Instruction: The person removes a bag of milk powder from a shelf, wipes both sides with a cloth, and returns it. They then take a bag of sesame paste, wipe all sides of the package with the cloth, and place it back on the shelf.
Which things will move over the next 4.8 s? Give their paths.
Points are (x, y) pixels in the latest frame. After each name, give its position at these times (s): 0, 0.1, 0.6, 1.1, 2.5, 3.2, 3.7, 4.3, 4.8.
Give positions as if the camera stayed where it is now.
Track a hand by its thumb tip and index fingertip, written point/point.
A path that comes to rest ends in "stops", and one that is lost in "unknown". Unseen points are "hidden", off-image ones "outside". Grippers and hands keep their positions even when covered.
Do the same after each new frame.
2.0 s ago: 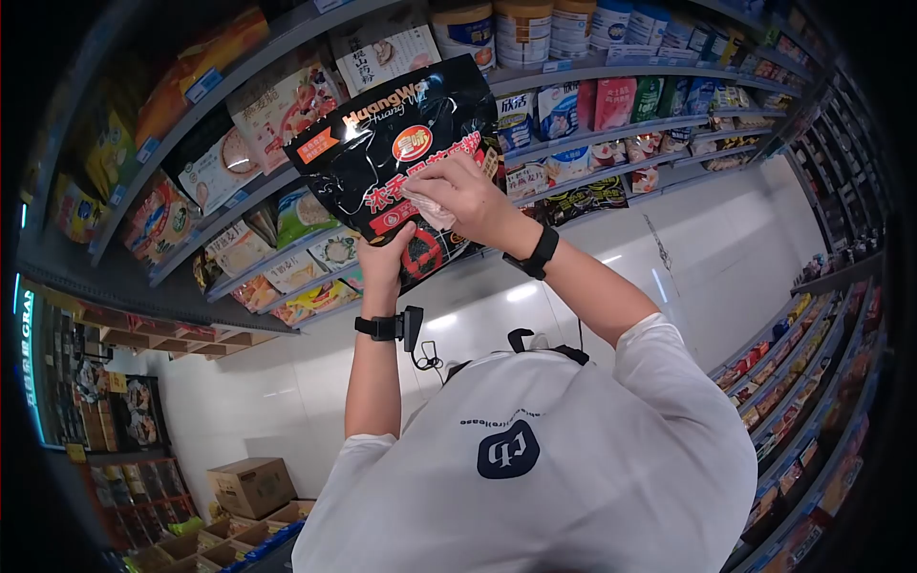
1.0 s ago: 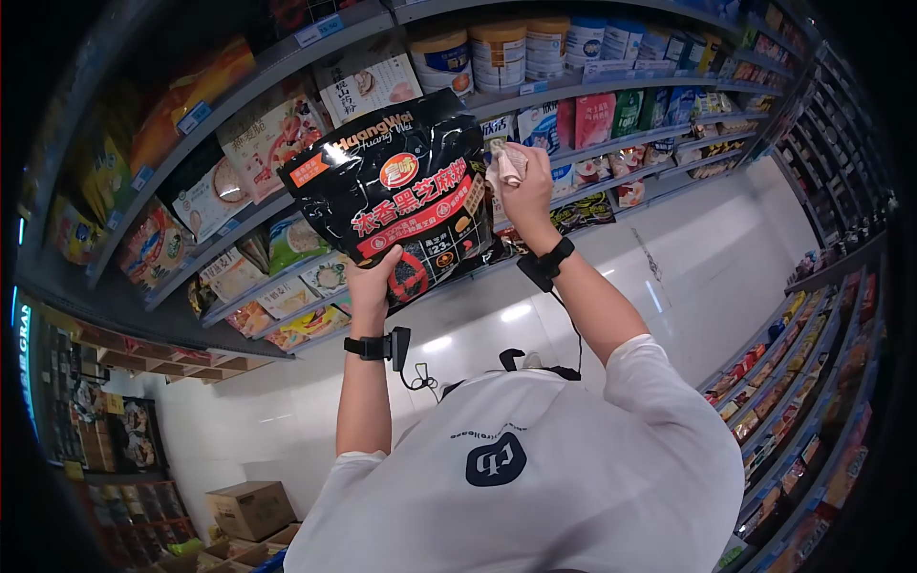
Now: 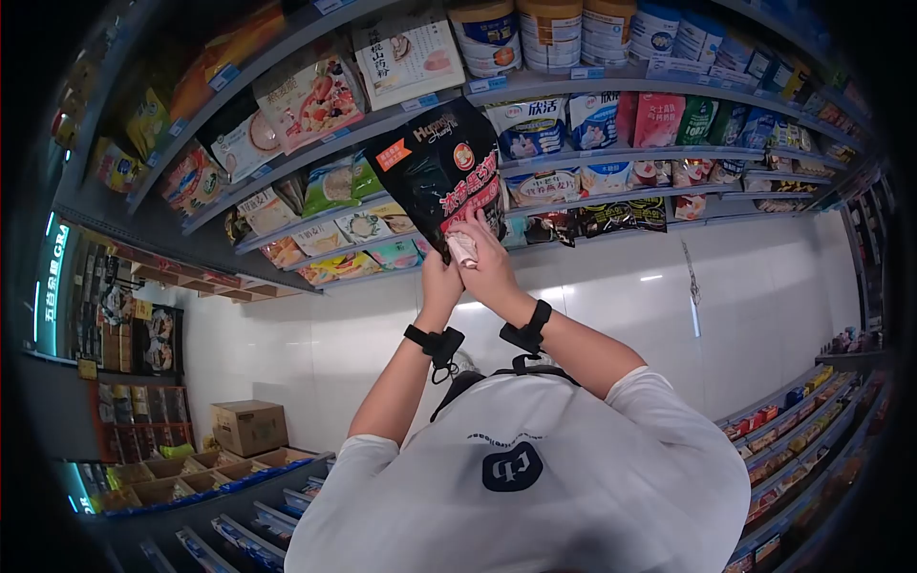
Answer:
black bag of sesame paste: (447, 175) (439, 173) (407, 196) (406, 226) (343, 176) (353, 147) (361, 163) (361, 163) (350, 161)
pale pink cloth: (463, 248) (455, 248) (468, 198) (471, 224) (387, 199) (414, 163) (410, 172) (431, 156) (420, 166)
left hand: (460, 249)/(457, 237) (455, 258)/(448, 237) (378, 248)/(363, 211) (374, 253)/(404, 240) (336, 220)/(336, 205) (332, 204)/(333, 181) (334, 222)/(337, 200) (344, 220)/(344, 202) (325, 217)/(339, 199)
right hand: (456, 255)/(457, 226) (435, 257)/(447, 229) (437, 194)/(443, 178) (441, 224)/(448, 207) (390, 212)/(372, 182) (418, 165)/(408, 135) (401, 186)/(388, 160) (422, 162)/(424, 134) (413, 180)/(399, 152)

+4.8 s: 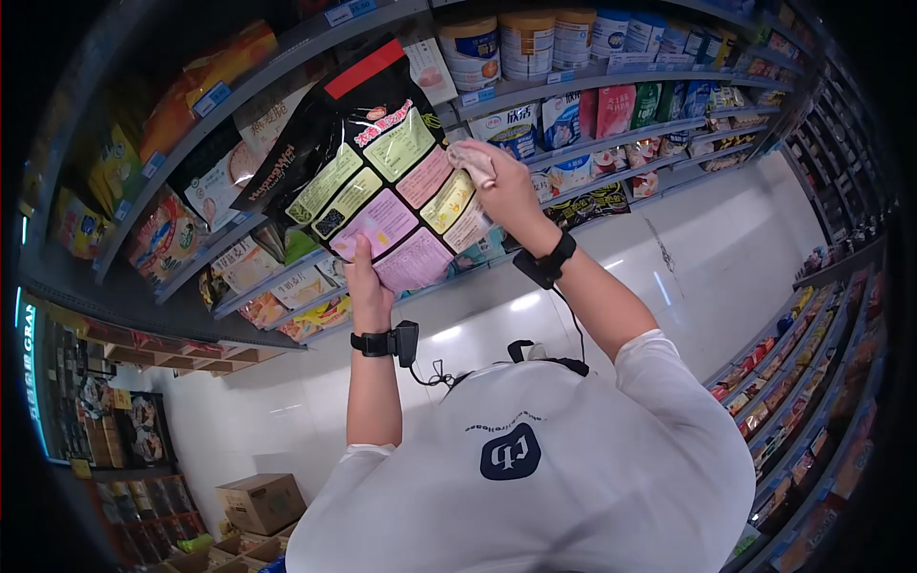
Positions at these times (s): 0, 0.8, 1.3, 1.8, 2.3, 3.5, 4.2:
black bag of sesame paste: (375, 175) (363, 188) (363, 184) (370, 195) (355, 190) (396, 190) (385, 186)
pale pink cloth: (473, 163) (498, 189) (487, 214) (473, 196) (445, 236) (451, 228) (463, 228)
left hand: (359, 236)/(363, 218) (336, 248)/(355, 229) (347, 245)/(356, 226) (358, 240)/(376, 225) (357, 241)/(358, 224) (356, 230)/(381, 211) (353, 227)/(374, 208)
right hand: (465, 178)/(450, 151) (493, 199)/(478, 175) (496, 221)/(472, 197) (482, 202)/(463, 176) (446, 235)/(424, 221) (456, 242)/(434, 227) (461, 239)/(445, 213)

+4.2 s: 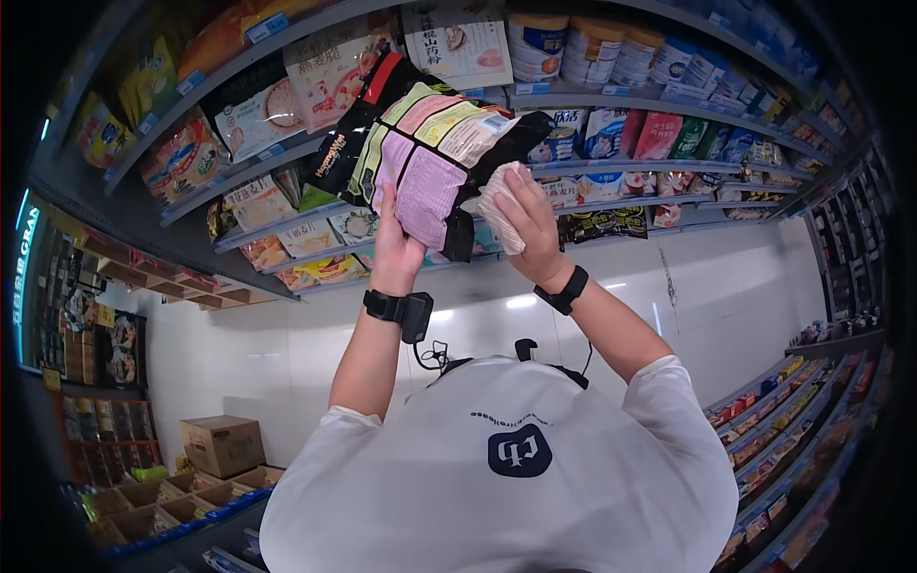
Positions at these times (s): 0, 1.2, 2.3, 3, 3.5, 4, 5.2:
black bag of sesame paste: (427, 150) (394, 143) (441, 149) (482, 142) (485, 113) (462, 148) (503, 167)
pale pink cloth: (500, 208) (509, 183) (534, 171) (558, 170) (551, 158) (532, 164) (439, 224)
left hand: (385, 183)/(411, 169) (389, 179)/(401, 168) (422, 187)/(425, 176) (427, 170)/(415, 160) (437, 200)/(457, 172) (457, 198)/(424, 172) (482, 219)/(465, 183)
right hand: (494, 218)/(487, 189) (505, 201)/(504, 168) (527, 163)/(521, 148) (544, 159)/(548, 145) (547, 146)/(547, 130) (516, 163)/(538, 134) (451, 222)/(425, 211)

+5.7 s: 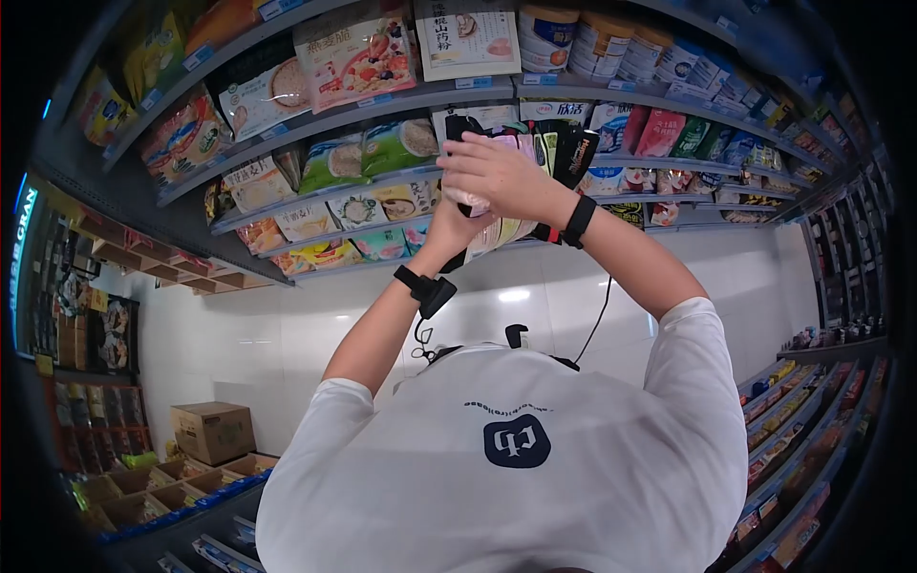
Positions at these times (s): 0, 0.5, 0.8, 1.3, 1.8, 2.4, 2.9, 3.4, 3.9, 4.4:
black bag of sesame paste: (523, 175) (515, 187) (503, 187) (505, 159) (495, 155) (498, 166) (530, 164) (529, 170) (512, 152) (524, 160)
pale pink cloth: (464, 198) (523, 140) (536, 149) (483, 224) (528, 192) (597, 142) (549, 129) (532, 107) (481, 185) (498, 144)
left hand: (493, 215)/(476, 182) (487, 227)/(470, 199) (482, 226)/(463, 201) (475, 209)/(458, 189) (459, 203)/(443, 184) (443, 227)/(435, 203) (456, 210)/(396, 175) (502, 204)/(478, 170) (481, 179)/(471, 166) (486, 189)/(475, 170)
right hand: (475, 190)/(451, 180) (530, 149)/(515, 123) (546, 155)/(533, 129) (493, 219)/(471, 196) (526, 201)/(516, 173) (595, 129)/(594, 121) (542, 129)/(537, 110) (533, 114)/(524, 91) (492, 197)/(475, 169) (504, 151)/(494, 123)

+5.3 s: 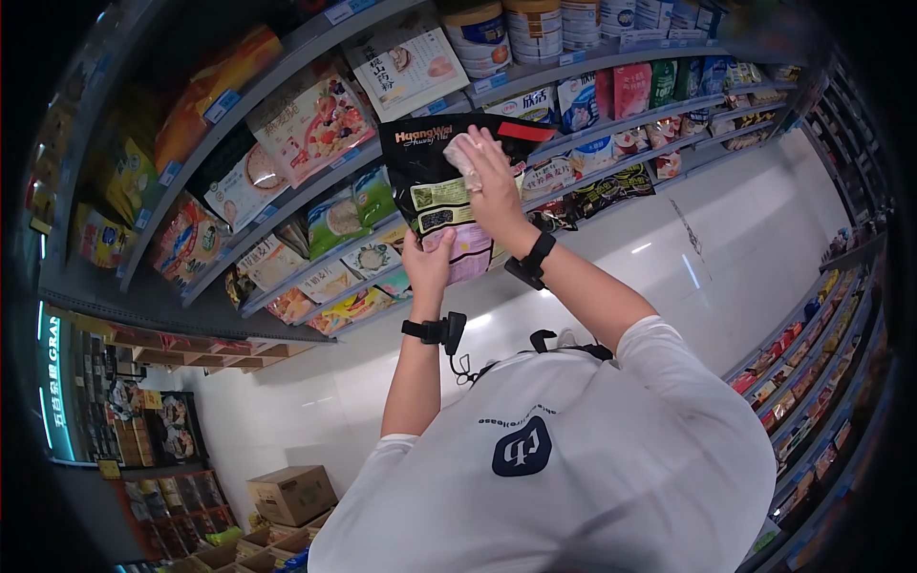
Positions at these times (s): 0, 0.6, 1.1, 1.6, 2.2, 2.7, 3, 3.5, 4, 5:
black bag of sesame paste: (456, 189) (469, 204) (462, 213) (469, 195) (471, 213) (456, 223) (449, 221) (436, 225) (461, 228) (448, 223)
pale pink cloth: (463, 158) (477, 144) (474, 155) (452, 155) (440, 178) (478, 173) (528, 159) (515, 148) (460, 165) (474, 165)
left hand: (450, 231)/(430, 221) (445, 248)/(428, 234) (441, 252)/(427, 233) (444, 179)/(446, 171) (443, 208)/(441, 201) (421, 218)/(422, 210) (406, 227)/(406, 215) (386, 248)/(384, 239) (424, 208)/(405, 188) (429, 182)/(429, 170)
right hand: (468, 180)/(451, 147) (470, 147)/(460, 125) (472, 165)/(460, 143) (465, 164)/(441, 143) (454, 190)/(431, 165) (492, 186)/(472, 158) (525, 164)/(522, 145) (491, 162)/(501, 136) (448, 184)/(445, 156) (474, 179)/(474, 139)

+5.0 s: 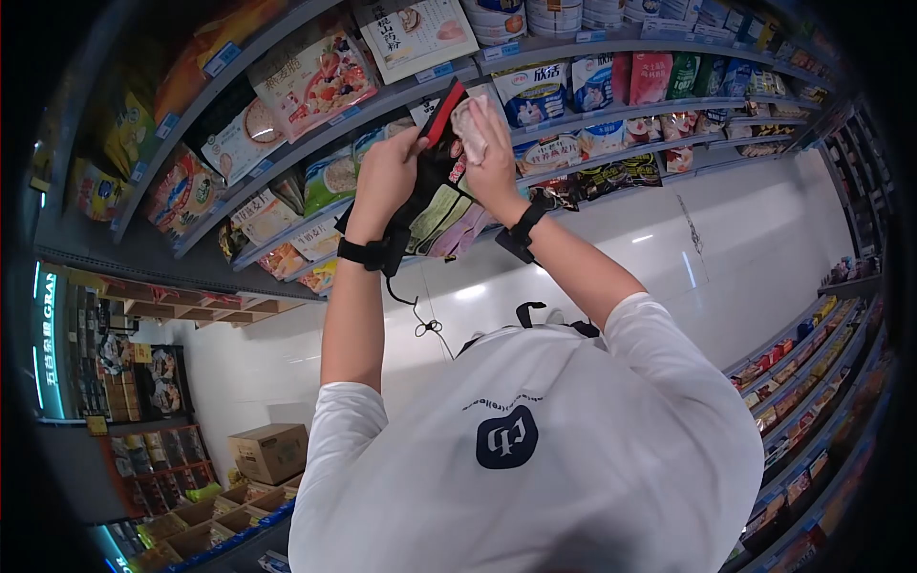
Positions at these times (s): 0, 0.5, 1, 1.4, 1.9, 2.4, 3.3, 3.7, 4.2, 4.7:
black bag of sesame paste: (437, 186) (429, 173) (418, 165) (419, 123) (395, 129) (395, 145) (383, 125) (361, 107) (485, 60) (539, 92)
pale pink cloth: (470, 129) (492, 135) (472, 126) (487, 85) (506, 59) (437, 96) (434, 175) (453, 137) (511, 112) (555, 177)
left hand: (422, 142)/(423, 130) (418, 146)/(408, 146) (365, 139)/(352, 135) (446, 191)/(389, 180) (393, 189)/(372, 163) (404, 203)/(377, 179) (386, 174)/(361, 157) (395, 161)/(363, 150) (484, 156)/(471, 101) (492, 147)/(494, 111)
right hand: (470, 143)/(472, 102) (474, 142)/(477, 126) (444, 145)/(461, 119) (454, 96)/(466, 79) (477, 63)/(488, 52) (435, 112)/(430, 79) (454, 165)/(436, 133) (450, 154)/(451, 114) (458, 139)/(501, 82) (563, 117)/(546, 106)

